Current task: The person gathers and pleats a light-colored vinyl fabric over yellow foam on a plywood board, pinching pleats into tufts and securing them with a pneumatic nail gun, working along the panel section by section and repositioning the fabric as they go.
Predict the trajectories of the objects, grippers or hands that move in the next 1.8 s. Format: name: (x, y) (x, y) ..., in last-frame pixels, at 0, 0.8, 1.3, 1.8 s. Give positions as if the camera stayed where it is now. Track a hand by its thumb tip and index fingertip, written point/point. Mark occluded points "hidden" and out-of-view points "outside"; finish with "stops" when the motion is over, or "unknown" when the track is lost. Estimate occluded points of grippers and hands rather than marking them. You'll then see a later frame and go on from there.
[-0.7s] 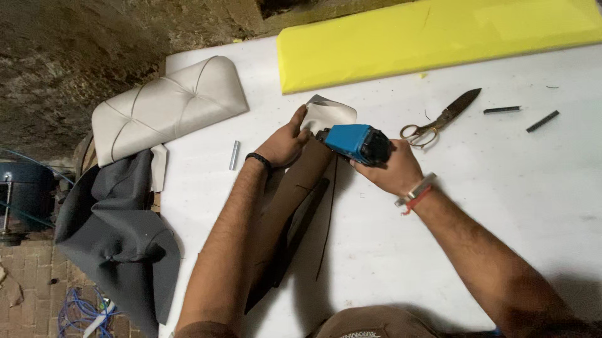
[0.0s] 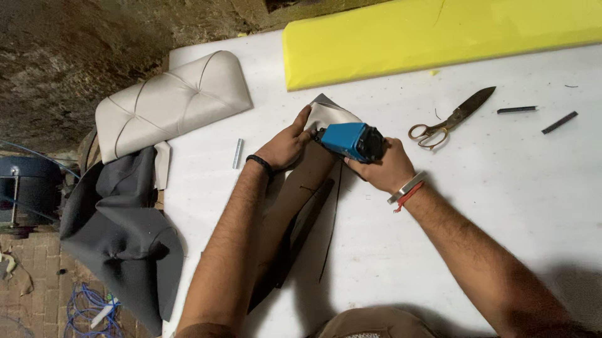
blue pneumatic nail gun: (352, 143) (416, 180) stops
long tufted cream vinyl panel: (293, 203) (271, 274) (300, 194) (292, 168)
left hand: (312, 129)/(307, 106) (334, 229)/(314, 192) outside/(269, 326) (304, 286)/(286, 265)
right hand: (348, 162)/(357, 164) (357, 205)/(326, 187) (371, 82)/(361, 52) (330, 277)/(327, 277)

